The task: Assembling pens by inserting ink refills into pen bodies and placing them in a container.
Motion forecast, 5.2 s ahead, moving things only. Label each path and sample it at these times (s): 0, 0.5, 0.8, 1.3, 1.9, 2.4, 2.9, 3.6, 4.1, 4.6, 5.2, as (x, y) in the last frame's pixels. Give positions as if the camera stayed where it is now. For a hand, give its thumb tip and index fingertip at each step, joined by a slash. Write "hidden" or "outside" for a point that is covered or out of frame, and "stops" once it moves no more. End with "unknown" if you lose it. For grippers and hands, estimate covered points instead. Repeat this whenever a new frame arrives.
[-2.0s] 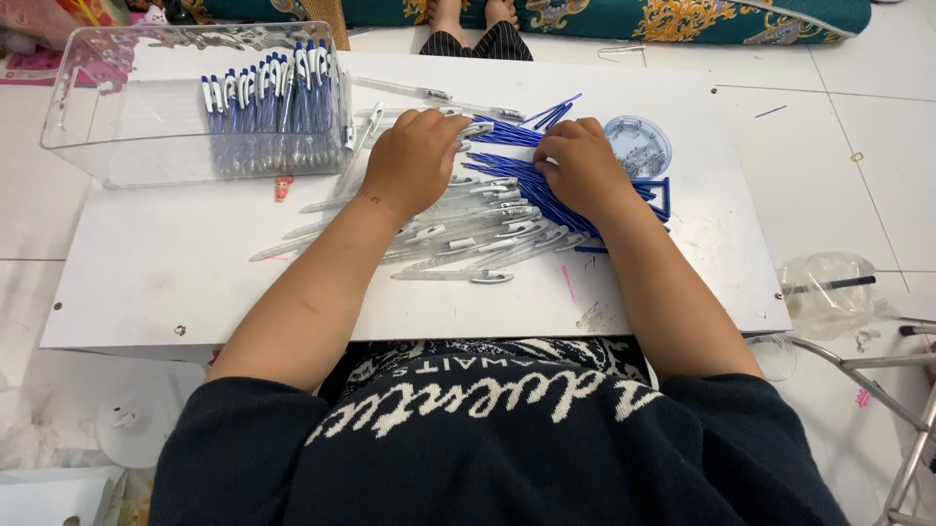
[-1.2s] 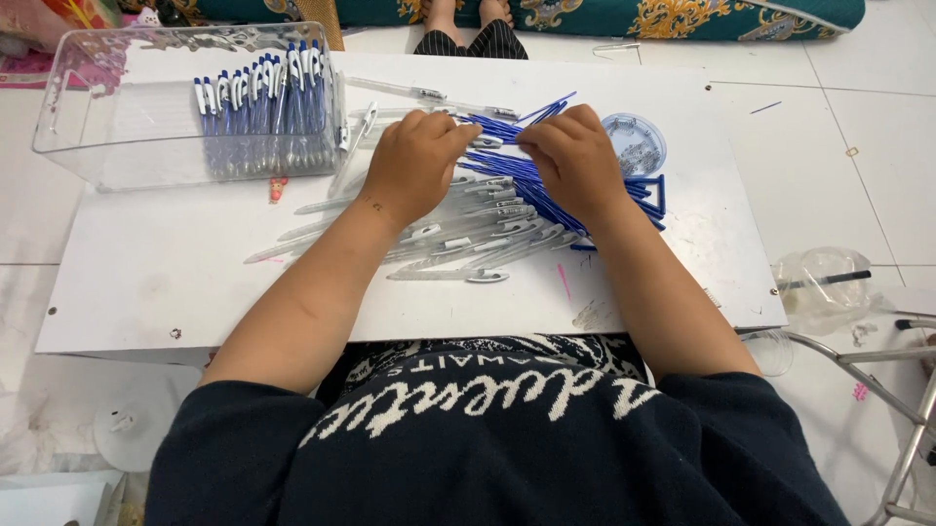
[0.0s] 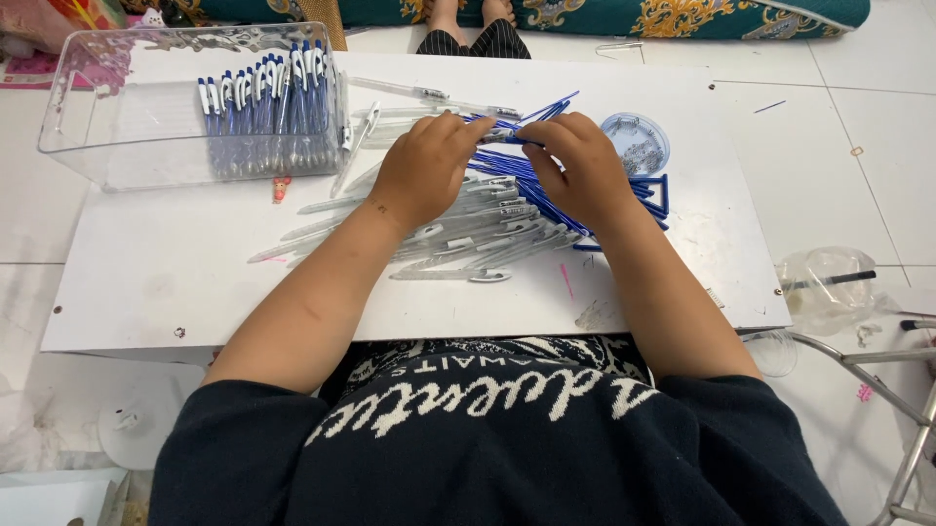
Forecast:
clear pen barrel with white clip: (480, 137) (485, 141) (488, 147) (490, 146) (484, 141) (491, 147) (406, 47) hidden hidden (208, 126) (208, 126)
clear pen barrel with white clip: hidden hidden hidden hidden hidden hidden (400, 56) hidden hidden (196, 127) (196, 127)
left hand: (465, 146)/(487, 122) (464, 149)/(490, 130) (463, 152)/(491, 136) (468, 153)/(491, 135) (463, 151)/(486, 131) (472, 157)/(493, 139) (400, 74)/(411, 81) (174, 102)/(157, 97) (246, 51)/(229, 39) (396, 147)/(399, 143) (413, 143)/(425, 134)
right hand: (530, 141)/(518, 132) (531, 139)/(516, 134) (525, 148)/(512, 141) (529, 138)/(517, 130) (549, 132)/(538, 123) (525, 146)/(521, 141) (623, 90)/(617, 66) (653, 86)/(644, 81) (648, 110)/(646, 117) (620, 149)/(618, 142) (619, 151)/(616, 145)

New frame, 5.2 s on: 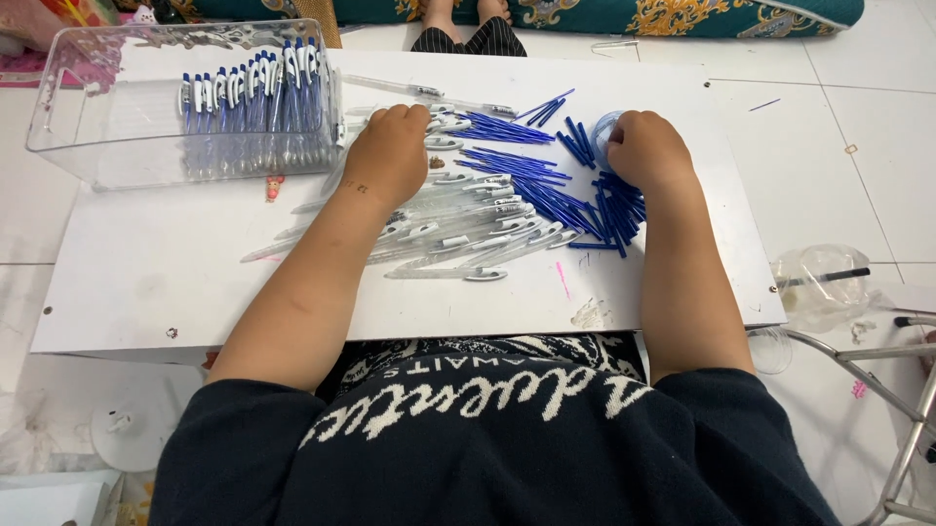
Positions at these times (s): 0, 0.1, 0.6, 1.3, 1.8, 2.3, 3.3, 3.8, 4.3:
clear pen barrel with white clip: (430, 121) (434, 122) (464, 128) (485, 148) (484, 152) (467, 139) (454, 148) (447, 145) (448, 172)
left hand: (408, 142)/(419, 132) (415, 143)/(425, 132) (468, 131)/(476, 127) (482, 148)/(503, 132) (499, 160)/(505, 130) (469, 136)/(490, 120) (481, 141)/(459, 157) (464, 128)/(453, 154) (461, 185)/(461, 177)
right hand: (615, 149)/(613, 143) (617, 141)/(615, 136) (585, 102)/(585, 106) (534, 139)/(524, 135) (511, 150)/(509, 128) (526, 170)/(517, 159) (520, 174)/(517, 166) (518, 167)/(513, 159) (485, 196)/(478, 187)

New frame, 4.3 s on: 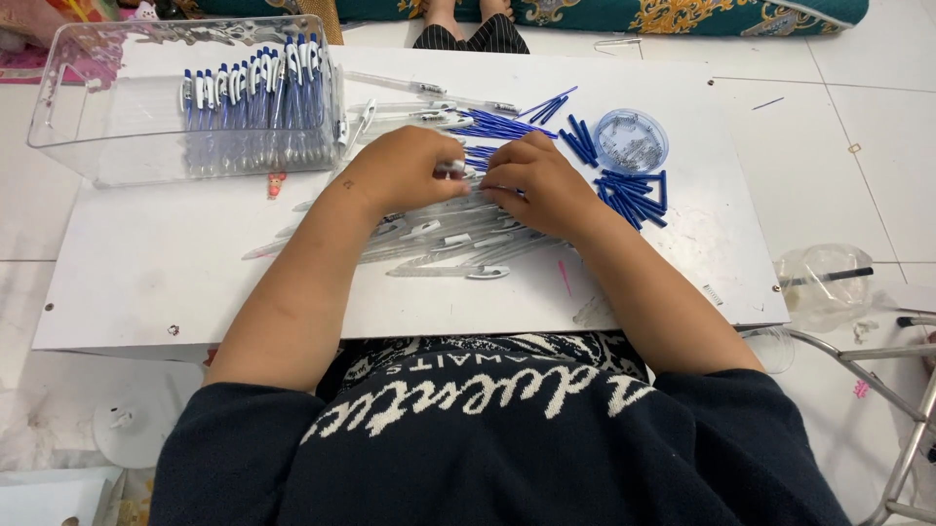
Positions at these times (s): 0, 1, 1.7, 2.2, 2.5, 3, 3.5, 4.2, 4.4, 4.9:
clear pen barrel with white clip: (450, 168) (462, 183) (473, 149) (482, 156) (484, 139) (461, 128) (462, 124) (471, 144) (481, 153) (470, 141)
thin blue ink refill: hidden hidden hidden hidden hidden (519, 156) (507, 116) (509, 137) (503, 147) hidden
left hand: (464, 182)/(464, 174) (464, 194)/(470, 190) (480, 156)/(490, 143) (492, 169)/(502, 139) (489, 149)/(511, 104) (468, 123)/(459, 134) (464, 126)/(468, 123) (475, 149)/(480, 137) (486, 159)/(492, 144) (467, 149)/(481, 130)
right hand: (487, 192)/(480, 183) (504, 166)/(497, 159) (523, 137)/(514, 144) (515, 141)/(511, 146) (513, 138)/(521, 124) (525, 156)/(522, 161) (549, 119)/(538, 120) (536, 123)/(529, 128) (512, 142)/(510, 144) (539, 197)/(542, 189)

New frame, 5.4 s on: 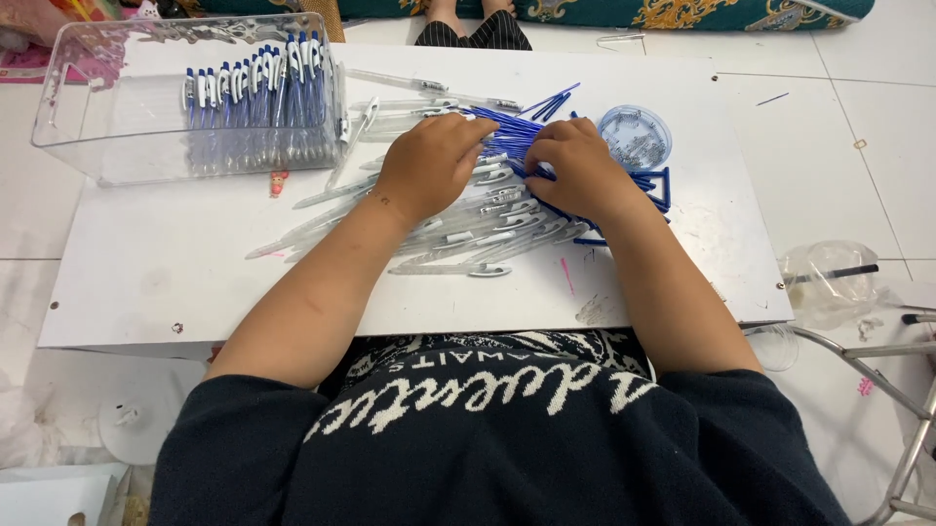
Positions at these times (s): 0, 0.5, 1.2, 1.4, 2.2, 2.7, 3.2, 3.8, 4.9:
clear pen barrel with white clip: (478, 140) (482, 137) (484, 134) (492, 144) (493, 135) hidden hidden (168, 108) (168, 108)
dark blue pen plunger: (526, 171) (534, 149) (521, 125) (510, 140) hidden hidden hidden hidden hidden
left hand: (475, 143)/(492, 125) (481, 142)/(495, 116) (479, 143)/(497, 115) (485, 154)/(507, 129) (488, 145)/(499, 124) (158, 103)/(145, 94) (185, 94)/(162, 90) (452, 184)/(458, 165) (461, 185)/(462, 170)
right hand: (532, 185)/(530, 173) (528, 152)/(526, 146) (545, 122)/(536, 118) (523, 139)/(515, 137) (529, 134)/(525, 123) (633, 91)/(622, 84) (640, 116)/(642, 125) (630, 140)/(629, 128) (631, 119)/(633, 112)

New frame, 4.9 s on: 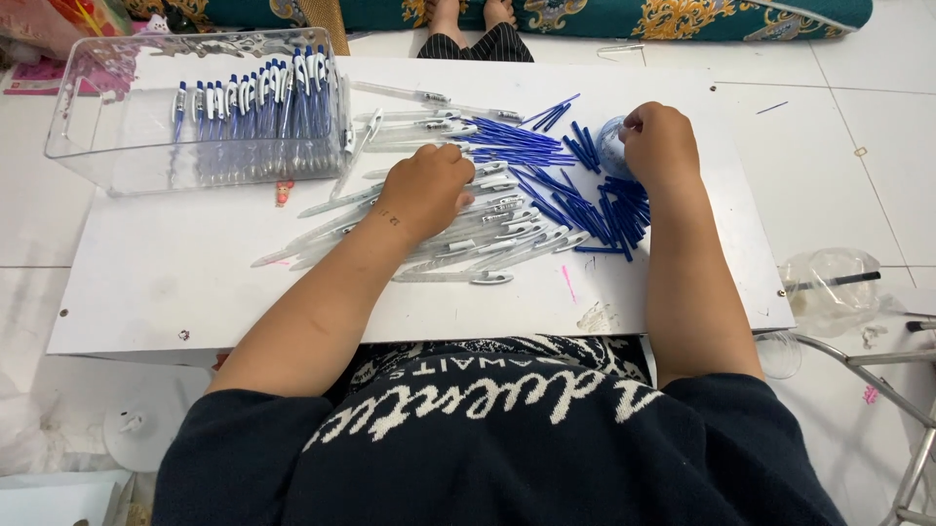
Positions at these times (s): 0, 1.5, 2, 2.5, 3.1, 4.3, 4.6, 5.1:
clear pen barrel with white clip: (477, 169) (481, 150) (483, 148) (495, 142) (495, 148) (497, 148) (497, 141) (477, 133)
left hand: (463, 195)/(464, 180) (452, 159)/(454, 161) (465, 163)/(464, 162) (470, 160)/(491, 139) (468, 158)/(487, 142) (470, 161)/(490, 143) (476, 155)/(491, 137) (467, 144)/(477, 128)
right hand: (630, 130)/(633, 123) (646, 138)/(639, 135) (621, 101)/(607, 100) (546, 130)/(529, 131) (549, 125)/(535, 125) (543, 134)/(530, 123) (531, 132)/(522, 107) (534, 170)/(530, 160)

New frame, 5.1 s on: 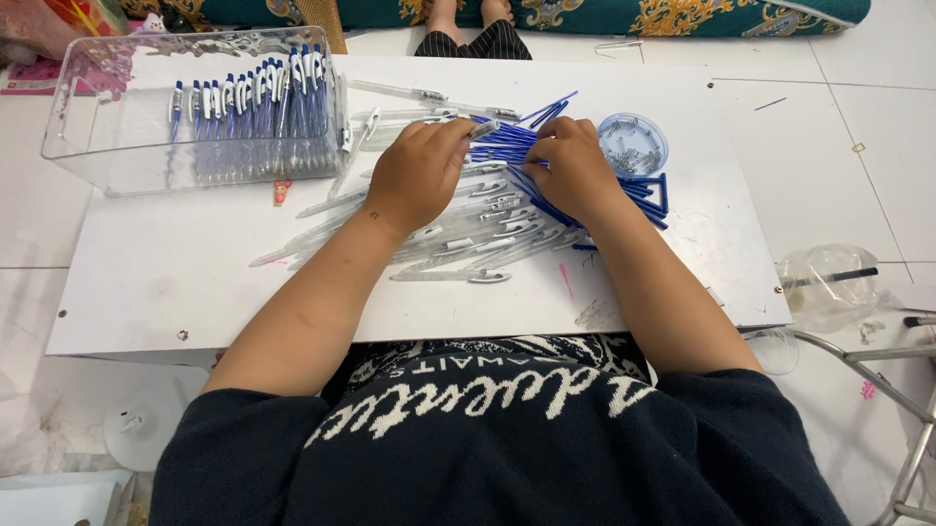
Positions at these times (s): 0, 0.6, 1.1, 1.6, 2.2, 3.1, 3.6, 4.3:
thin blue ink refill: hidden (519, 159) (518, 159) (496, 144) (493, 148) hidden hidden hidden
left hand: (464, 144)/(474, 128) (465, 146)/(469, 139) (465, 141)/(469, 134) (457, 138)/(458, 135) (471, 149)/(472, 148) (467, 143)/(469, 141) (460, 141)/(468, 122) (462, 154)/(470, 137)
right hand: (532, 169)/(528, 159) (534, 164)/(532, 157) (534, 165)/(533, 158) (528, 141)/(523, 142) (513, 149)/(506, 151) (572, 107)/(587, 70) (584, 145)/(588, 144) (585, 151)/(584, 148)

